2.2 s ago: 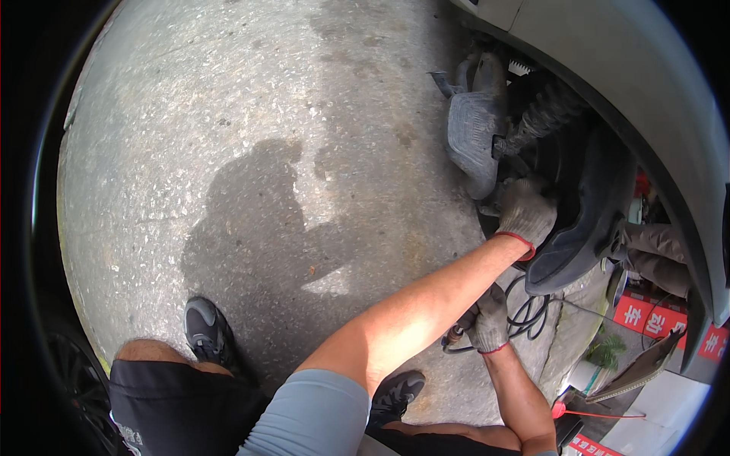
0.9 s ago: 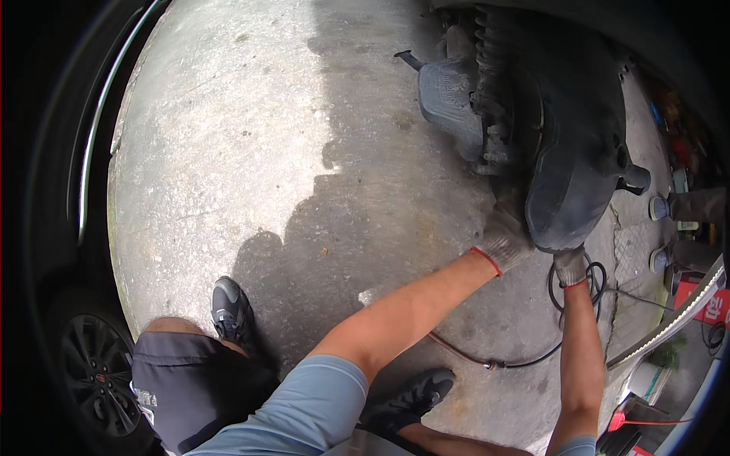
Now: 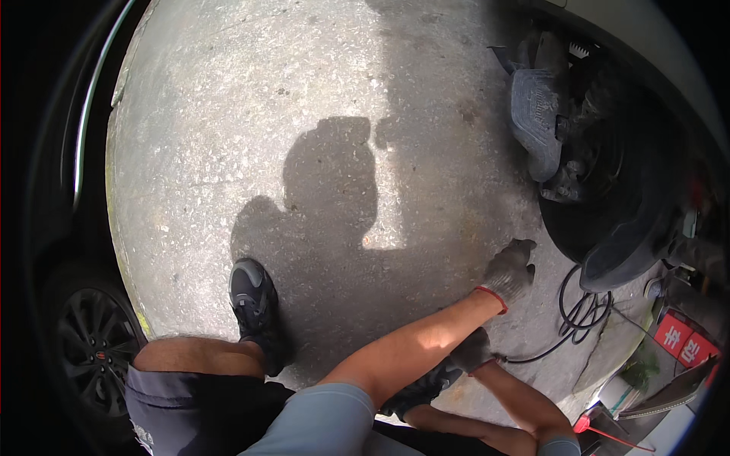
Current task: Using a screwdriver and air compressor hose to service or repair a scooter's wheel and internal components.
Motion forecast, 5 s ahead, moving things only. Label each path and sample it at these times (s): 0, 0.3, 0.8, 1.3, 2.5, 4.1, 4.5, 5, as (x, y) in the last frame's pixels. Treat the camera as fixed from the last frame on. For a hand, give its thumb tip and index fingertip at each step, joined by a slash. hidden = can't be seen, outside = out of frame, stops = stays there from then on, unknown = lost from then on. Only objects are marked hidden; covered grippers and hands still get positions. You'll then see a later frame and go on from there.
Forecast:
black air hose with inflator nozzle: (519, 360) (537, 354) (546, 391) (569, 431) (666, 430) (668, 274) stops
left hand: (529, 267)/(528, 242) (517, 304)/(512, 284) (446, 353)/(441, 322) outside (631, 378)/(633, 367) unknown
right hand: (445, 348)/(454, 320) (463, 344)/(471, 331) (550, 443)/(551, 444) outside unknown

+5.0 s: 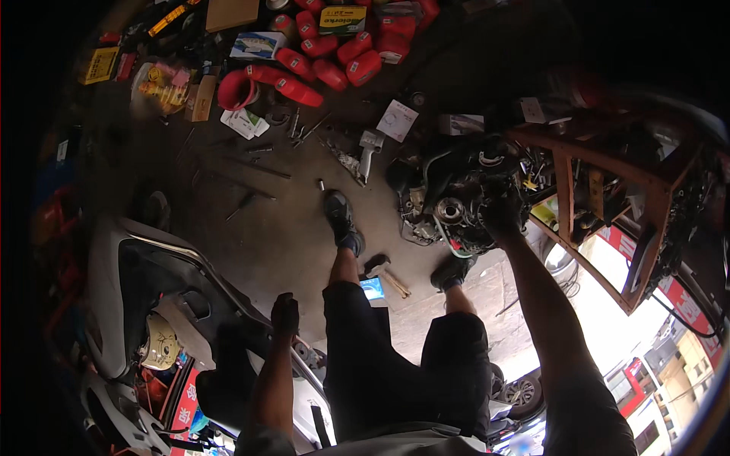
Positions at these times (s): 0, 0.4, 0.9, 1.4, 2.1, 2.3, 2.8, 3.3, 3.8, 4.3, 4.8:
large dirty rag: (346, 160) (346, 160) (389, 176) (388, 201) (388, 239) (415, 267) (354, 268) (271, 316) (225, 315) (118, 273) (86, 229)
small dirty rag: hidden hidden (440, 238) (458, 288) (497, 261) (454, 264) hidden hidden hidden hidden hidden
left hand: (292, 301)/(290, 294) (341, 184)/(338, 162) (384, 176)/(389, 165) (398, 160)/(399, 150) (373, 224)/(374, 220) (413, 262)/(415, 259) (338, 257)/(346, 250) (261, 305)/(270, 293) (222, 306)/(227, 300) (112, 265)/(120, 261) (80, 232)/(90, 231)
right hand: (483, 204)/(486, 193) (475, 189)/(477, 183) (451, 252)/(451, 243) (467, 299)/(468, 292) (497, 277)/(496, 273) (456, 284)/(455, 276) (440, 303)/(436, 288) (436, 235)/(430, 229) (459, 196)/(456, 195) (392, 158)/(392, 159) (220, 30)/(228, 29)

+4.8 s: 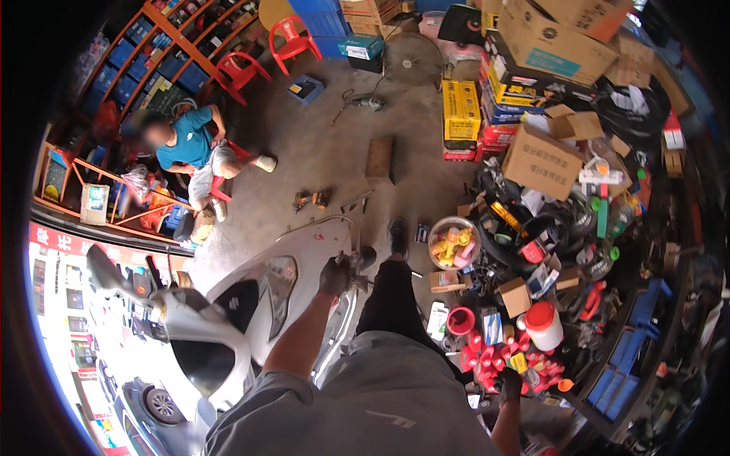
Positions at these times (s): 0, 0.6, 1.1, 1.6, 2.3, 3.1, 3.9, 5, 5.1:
large dirty rag: (355, 270) (347, 201) (329, 208) (341, 223) (320, 187) (308, 155) (308, 218) (356, 428) (364, 435)
left hand: (346, 256)/(346, 259) (339, 187)/(343, 192) (318, 205)/(323, 208) (335, 222)/(335, 222) (320, 186)/(319, 190) (305, 149)/(307, 161) (454, 150)/(453, 152) (479, 339)/(476, 335) (485, 357)/(486, 348)
right hand: (504, 371)/(504, 370) (503, 248)/(502, 252) (466, 125)/(467, 126) (394, 88)/(397, 90) (294, 149)/(298, 148) (309, 165)/(308, 162) (311, 231)/(311, 228) (359, 438)/(360, 435) (366, 445)/(366, 442)

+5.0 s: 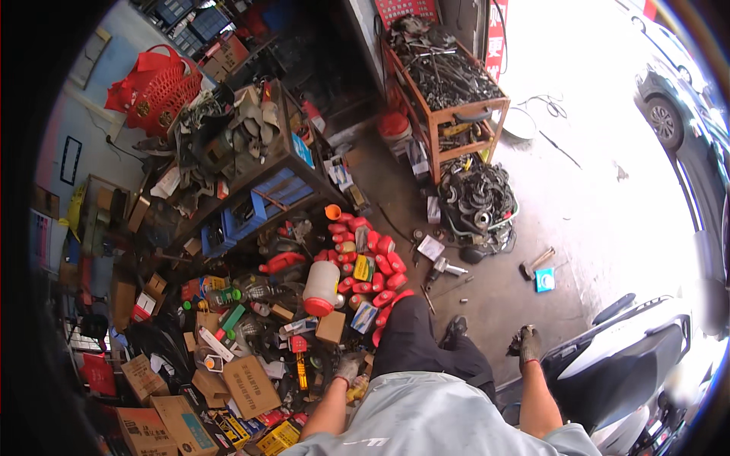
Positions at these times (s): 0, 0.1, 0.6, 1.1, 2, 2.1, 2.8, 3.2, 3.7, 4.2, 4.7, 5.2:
large dirty rag: (518, 343) (518, 329) (496, 199) hidden hidden hidden (464, 131) (433, 100) (525, 171) (527, 235) (504, 241) (500, 253)
red and gold metal oil pan: hidden hidden hidden (312, 159) (316, 162) (318, 159) (370, 130) (403, 83) (543, 120) (551, 184) (532, 189) (532, 202)
left hand: (360, 357)/(363, 357) (364, 342)/(362, 341) (360, 229)/(359, 231) (337, 185)/(328, 188) (321, 173)/(320, 178) (323, 173)/(323, 179) (364, 162)/(361, 159) (371, 124)/(369, 120) (414, 111)/(406, 101) (421, 103)/(407, 92) (414, 107)/(407, 98) (441, 70)/(445, 62)
right hand: (524, 329)/(522, 330) (526, 314)/(524, 317) (506, 183)/(506, 189) (489, 136)/(496, 142) (483, 134)/(490, 134) (483, 136)/(490, 135) (457, 131)/(460, 131) (430, 92)/(432, 103) (538, 162)/(539, 164) (547, 224)/(539, 223) (524, 230)/(518, 228) (522, 242)/(516, 240)

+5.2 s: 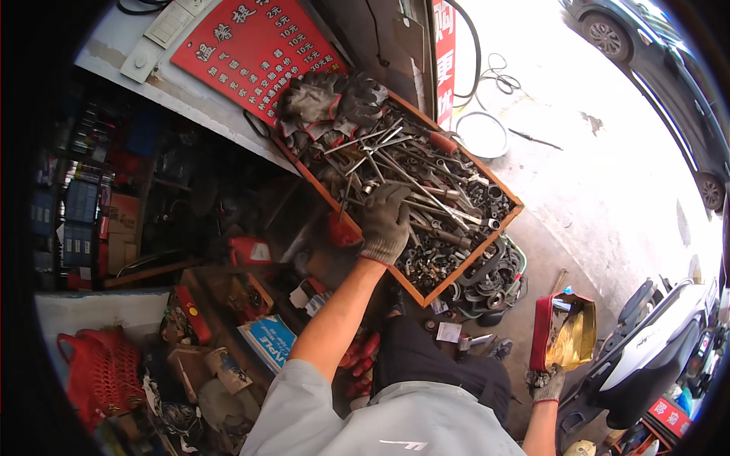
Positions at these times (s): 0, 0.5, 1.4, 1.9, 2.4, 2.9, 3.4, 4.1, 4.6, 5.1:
left hand: (403, 204)/(405, 188) (428, 172)/(428, 159) (408, 189)/(421, 176) (406, 188)/(417, 172) (389, 199)/(396, 187) (376, 216)/(377, 200) (419, 227)/(429, 204) (408, 221)/(420, 199) (397, 229)/(418, 210) (399, 230)/(418, 205)

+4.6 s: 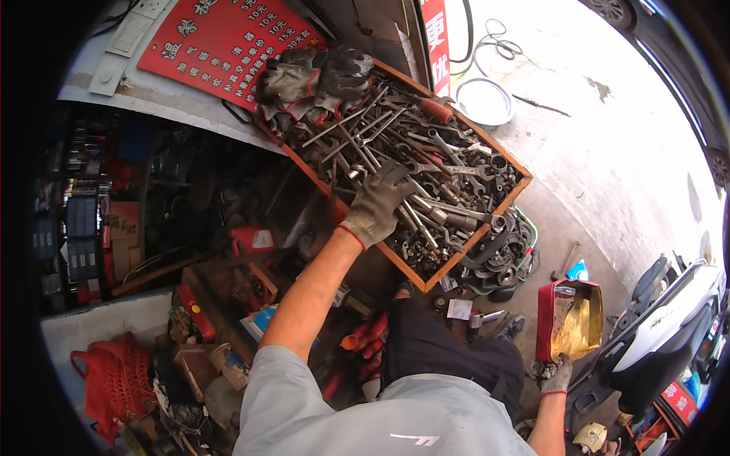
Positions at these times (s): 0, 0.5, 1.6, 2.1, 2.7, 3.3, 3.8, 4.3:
large dirty rag: (544, 370) (546, 366) (542, 377) (539, 381) (515, 438) (463, 435) hidden hidden
red and gold metal oil pan: (570, 320) (569, 314) (572, 329) (572, 336) (553, 422) (488, 439) outside outside
left hand: (392, 209)/(413, 187) (394, 210)/(413, 180) (379, 130)/(364, 123) (377, 129)/(361, 122) (366, 99)/(372, 89) (640, 334)/(636, 335) (622, 362)/(616, 360) (575, 418)/(570, 420)
right hand: (563, 352)/(555, 346) (562, 347)/(555, 341) (562, 361)/(556, 357) (560, 365)/(555, 361) (534, 434)/(532, 431) (472, 440)/(474, 437) (449, 451)/(456, 449) (463, 452)/(469, 449)

